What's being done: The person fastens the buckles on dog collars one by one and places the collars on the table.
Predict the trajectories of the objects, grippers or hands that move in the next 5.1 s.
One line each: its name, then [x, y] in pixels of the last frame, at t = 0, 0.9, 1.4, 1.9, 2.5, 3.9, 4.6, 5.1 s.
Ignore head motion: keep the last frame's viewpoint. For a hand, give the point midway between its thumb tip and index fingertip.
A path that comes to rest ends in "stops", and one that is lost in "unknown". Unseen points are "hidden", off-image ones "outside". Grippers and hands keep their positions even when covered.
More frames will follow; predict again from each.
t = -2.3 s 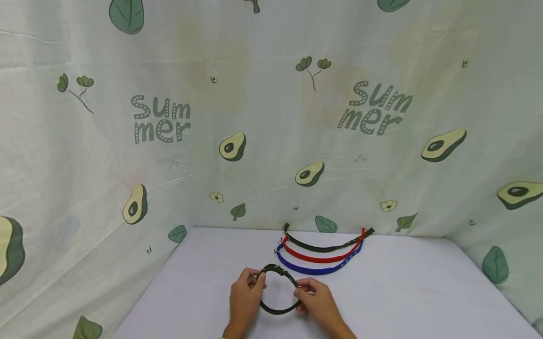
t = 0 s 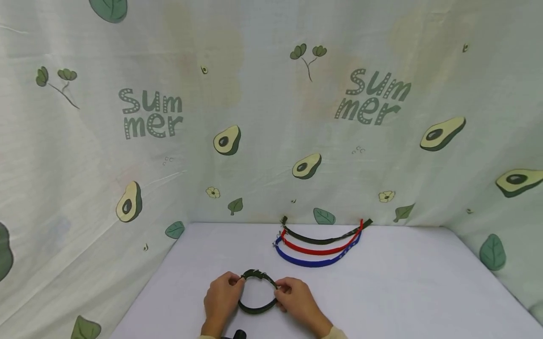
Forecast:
blue dog collar: [315, 264] [315, 264] [315, 264] [315, 264] [313, 263] [316, 267] [318, 270] [317, 275]
left hand: [241, 285] [238, 287] [237, 284] [259, 276] [292, 268] [297, 267] stops
right hand: [275, 296] [275, 297] [303, 276] [346, 257] [340, 262] [345, 265] [350, 265] [352, 251]

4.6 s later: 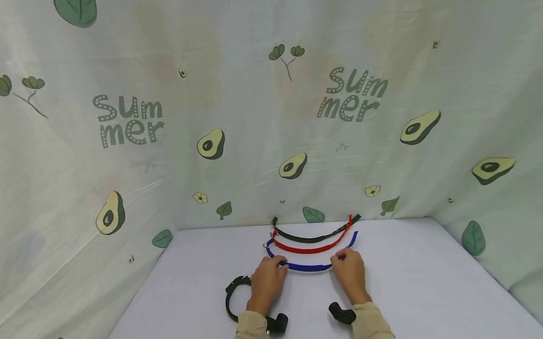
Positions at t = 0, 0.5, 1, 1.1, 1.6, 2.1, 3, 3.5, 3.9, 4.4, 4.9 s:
blue dog collar: [309, 268] [308, 274] [308, 283] [308, 286] [306, 287] [304, 288] [302, 296] [302, 300] [302, 304] stops
left hand: [289, 268] [287, 266] [280, 260] [278, 258] [272, 261] [268, 257] [268, 252] [271, 252] [276, 254] stops
right hand: [340, 261] [341, 247] [342, 254] [341, 255] [338, 254] [334, 254] [325, 255] [325, 259] [321, 259] [319, 259] [316, 261]

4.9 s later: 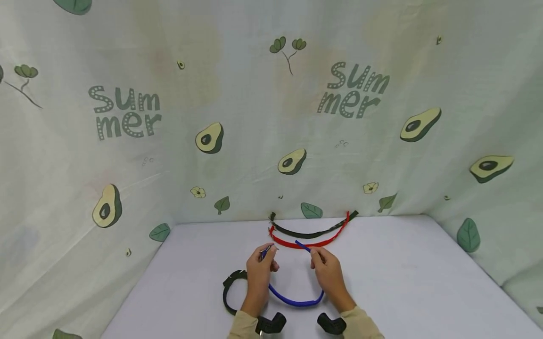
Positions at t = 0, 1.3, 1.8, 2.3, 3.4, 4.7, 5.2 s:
left hand: [275, 248] [278, 249] [280, 249] [277, 246] [288, 247] [294, 249] [295, 248]
right hand: [314, 257] [306, 257] [306, 256] [305, 255] [300, 253] [299, 255] [298, 257]

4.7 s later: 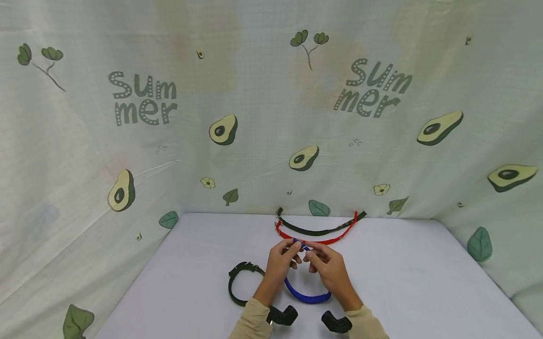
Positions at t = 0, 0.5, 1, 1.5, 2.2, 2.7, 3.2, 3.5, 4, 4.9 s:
blue dog collar: [309, 299] [310, 297] [308, 292] [308, 292] [309, 299] [308, 299] [307, 295] [309, 296] [305, 294] [300, 291]
left hand: [303, 245] [305, 244] [300, 240] [297, 240] [298, 242] [314, 259] [309, 253] [313, 254] [308, 254] [306, 250]
right hand: [308, 252] [307, 253] [311, 256] [311, 258] [315, 262] [317, 258] [318, 251] [324, 241] [322, 240] [318, 247]

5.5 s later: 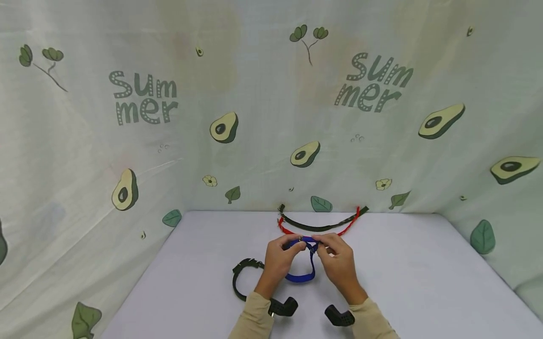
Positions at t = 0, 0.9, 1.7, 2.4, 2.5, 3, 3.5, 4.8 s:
blue dog collar: [300, 279] [306, 290] [310, 292] [312, 289] stops

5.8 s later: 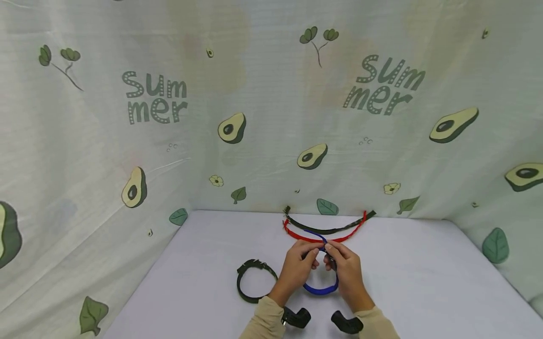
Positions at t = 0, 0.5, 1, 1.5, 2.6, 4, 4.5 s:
blue dog collar: [320, 291] [319, 293] [318, 293] [318, 294] [323, 292] [305, 295] [308, 298]
left hand: [323, 250] [320, 251] [319, 250] [317, 248] [318, 249] [307, 247] [311, 250]

